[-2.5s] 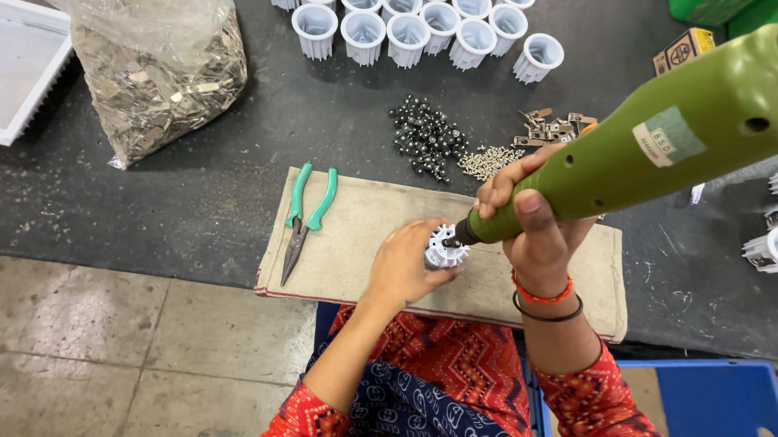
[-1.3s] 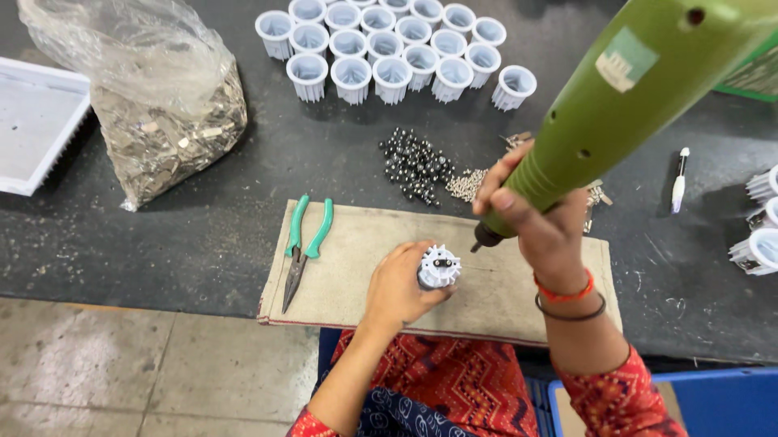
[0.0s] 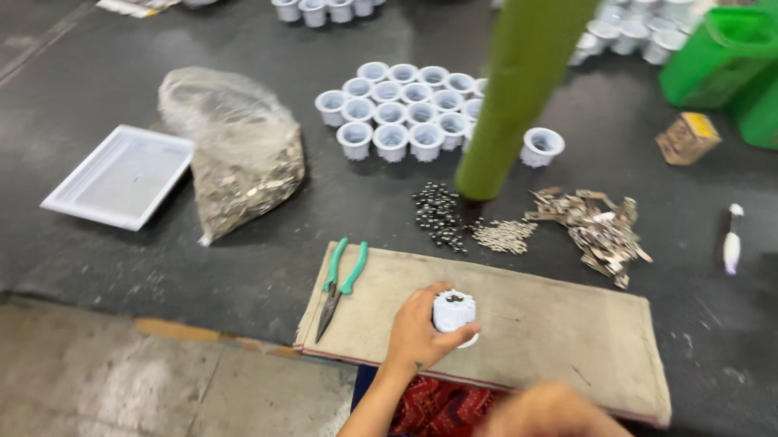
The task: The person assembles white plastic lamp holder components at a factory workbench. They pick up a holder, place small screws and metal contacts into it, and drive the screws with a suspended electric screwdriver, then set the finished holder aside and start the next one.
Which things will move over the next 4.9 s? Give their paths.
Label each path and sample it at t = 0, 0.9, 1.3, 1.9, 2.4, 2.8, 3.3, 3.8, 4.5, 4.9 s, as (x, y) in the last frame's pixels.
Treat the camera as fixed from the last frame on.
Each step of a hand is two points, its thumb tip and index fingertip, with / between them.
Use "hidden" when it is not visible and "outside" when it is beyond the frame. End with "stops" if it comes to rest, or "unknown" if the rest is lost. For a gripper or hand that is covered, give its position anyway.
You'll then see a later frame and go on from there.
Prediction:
white plastic lamp holder: (455, 316) (432, 308) (425, 306) (430, 305) (437, 303) (458, 303) (459, 297) (449, 317) stops
flat metal contact strip: hidden hidden hidden hidden (549, 218) (543, 320) (523, 329) (531, 329) (524, 325) (448, 311)
left hand: (475, 329)/(447, 287) (446, 310)/(428, 285) (441, 322)/(418, 290) (424, 293)/(424, 282) (421, 301)/(420, 279) (455, 310)/(450, 290) (472, 315)/(450, 263) (463, 339)/(446, 283) (457, 340)/(445, 282) (454, 342)/(444, 282)
right hand: outside (517, 311)/(520, 302) (512, 317)/(516, 307) (534, 262)/(532, 251) (539, 225)/(541, 209) (539, 311)/(542, 314) (543, 337)/(532, 320) (546, 346)/(542, 329) (530, 341)/(533, 325) (455, 328)/(461, 310)

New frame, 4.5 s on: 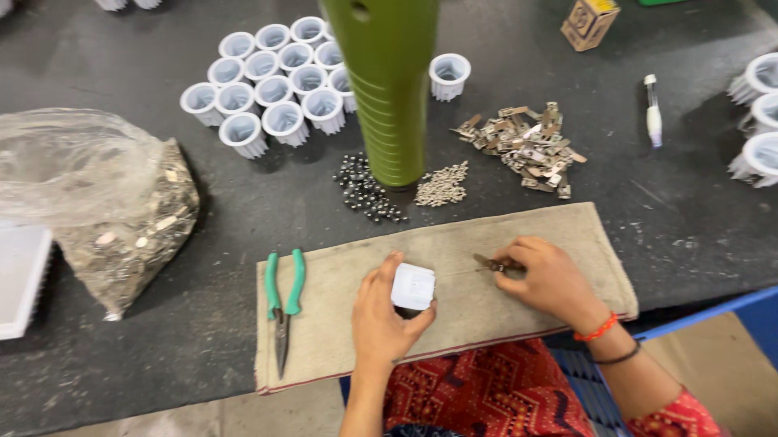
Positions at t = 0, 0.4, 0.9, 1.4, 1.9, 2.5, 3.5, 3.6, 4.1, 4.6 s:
white plastic lamp holder: (412, 288) (409, 288) (408, 289) (410, 287) (411, 289) (418, 284) (428, 279) stops
flat metal contact strip: (489, 263) (409, 283) (412, 286) (413, 285) (414, 289) (420, 287) (431, 282) (433, 282) hidden hidden
left hand: (430, 305)/(397, 254) (428, 307)/(397, 253) (424, 312)/(398, 251) (429, 312)/(398, 252) (426, 309)/(411, 257) (431, 299)/(420, 250) (445, 290)/(424, 249) (446, 290)/(424, 249) (448, 295)/(425, 247) (452, 293)/(426, 246)
right hand: (499, 277)/(497, 260) (422, 296)/(421, 278) (419, 300)/(421, 282) (418, 299)/(423, 285) (417, 301)/(423, 290) (458, 234)/(457, 229) (485, 197)/(478, 183) (483, 199)/(476, 185) (447, 290)/(436, 277) (443, 282)/(446, 271)

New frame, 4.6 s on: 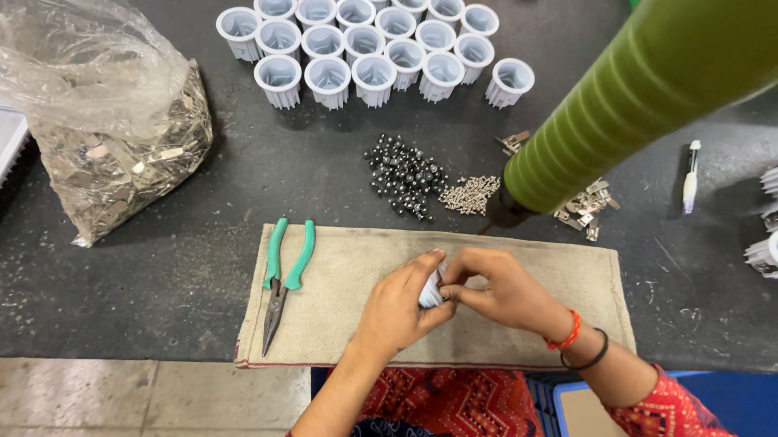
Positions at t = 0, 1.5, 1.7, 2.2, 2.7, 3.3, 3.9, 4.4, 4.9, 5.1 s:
green electric screwdriver: (638, 79) (638, 79) (638, 79) (638, 79) (638, 79) (638, 79) (638, 79) (638, 79) (641, 199) (635, 246)
right hand: (447, 292)/(452, 282) (444, 279)/(450, 273) (448, 276)/(452, 272) (643, 236)/(698, 159) (462, 294)/(451, 283) (445, 290)/(450, 279) (449, 281)/(448, 273) (560, 183)/(547, 162) (518, 225)/(540, 201) (537, 255)/(551, 236)

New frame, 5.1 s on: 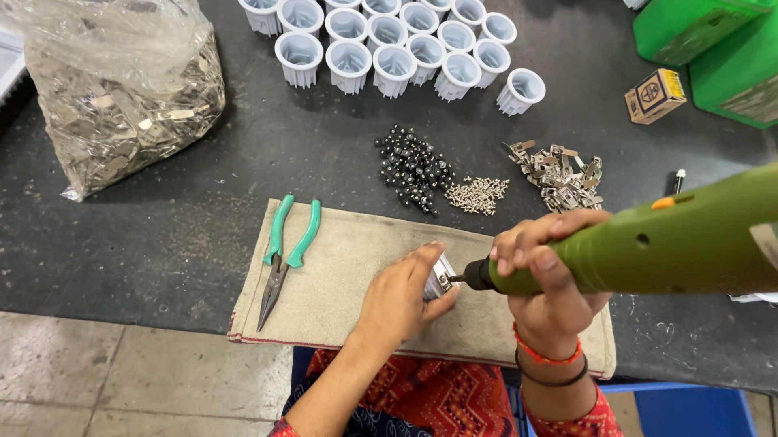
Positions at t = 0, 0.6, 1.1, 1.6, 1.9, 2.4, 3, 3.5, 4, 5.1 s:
green electric screwdriver: (650, 246) (638, 253) (629, 277) (615, 264) (592, 196) (737, 86) outside stops
white plastic lamp holder: (440, 278) (440, 279) (440, 281) (444, 281) (436, 274) (426, 275) (411, 276) (410, 275) stops
flat metal contact strip: (442, 279) (444, 281) (444, 284) (447, 285) (439, 280) (427, 273) (411, 276) (412, 276) (406, 276) (405, 277)
left hand: (454, 292)/(437, 243) (456, 292)/(438, 245) (456, 298)/(439, 247) (457, 298)/(441, 250) (453, 288)/(437, 241) (440, 285)/(425, 243) (424, 290)/(413, 243) (427, 296)/(406, 232) (421, 296)/(407, 240) (422, 294)/(407, 240)
right hand: (545, 253)/(559, 237) (534, 254)/(549, 239) (506, 269)/(533, 252) (502, 272)/(528, 251) (480, 249)/(492, 218) (576, 271)/(542, 213) (518, 348)/(533, 257) (532, 284)/(544, 268) (457, 278)/(465, 263) (457, 281)/(464, 267)

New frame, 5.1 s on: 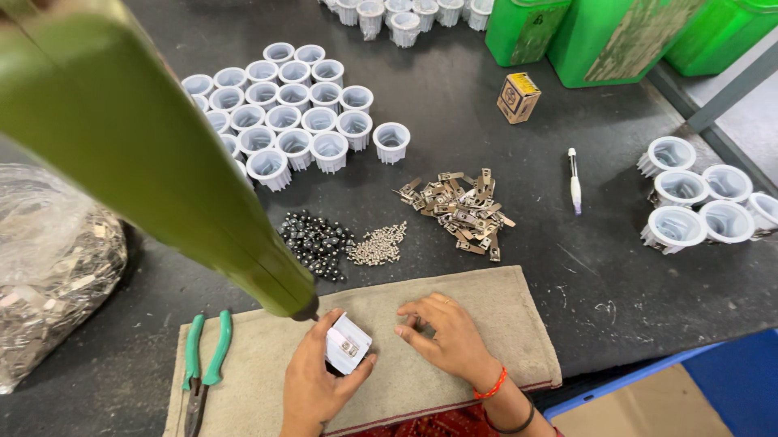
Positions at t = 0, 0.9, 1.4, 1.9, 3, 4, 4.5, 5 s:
white plastic lamp holder: (346, 345) (394, 355) (359, 341) (358, 346) stops
flat metal contact strip: (346, 346) (389, 368) (361, 341) (360, 343) (363, 346) stops
left hand: (371, 357)/(336, 310) (429, 375)/(376, 326) (391, 353)/(348, 313) (385, 356)/(344, 319) (390, 353)/(347, 317) (386, 358)/(344, 322) stops
right hand: (398, 331)/(402, 315) (408, 325)/(405, 308) (429, 299)/(432, 276) (507, 233)/(547, 203) (385, 347)/(385, 320) outside (452, 345)/(457, 335) (449, 390)/(443, 370)

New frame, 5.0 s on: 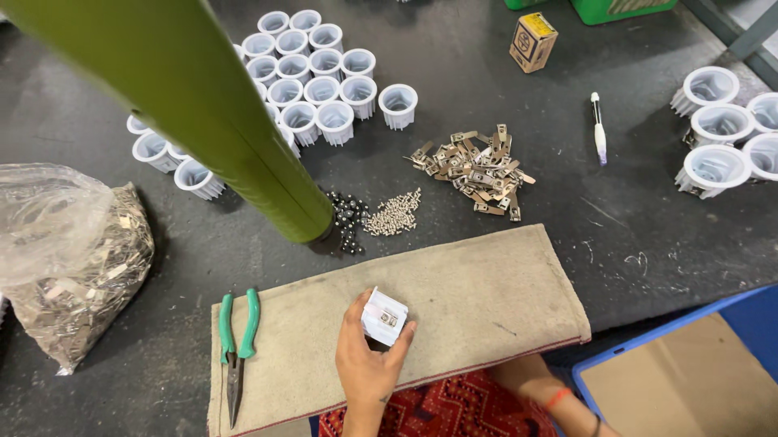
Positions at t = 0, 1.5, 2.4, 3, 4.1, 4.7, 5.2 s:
white plastic lamp holder: (383, 318) (385, 314) (382, 305) (382, 304) (376, 301) (370, 307) (366, 314)
left hand: (411, 325)/(368, 292) (411, 323)/(370, 295) (407, 316)/(366, 286) (408, 309)/(359, 283) (404, 309)/(355, 277) (397, 308)/(349, 285) (394, 319)/(343, 292)
right hand: (476, 350)/(469, 332) (668, 250)/(700, 229) (394, 323)/(390, 286) (392, 323)/(388, 283) (410, 309)/(409, 278) (414, 295)/(412, 283) (410, 305)/(409, 281)

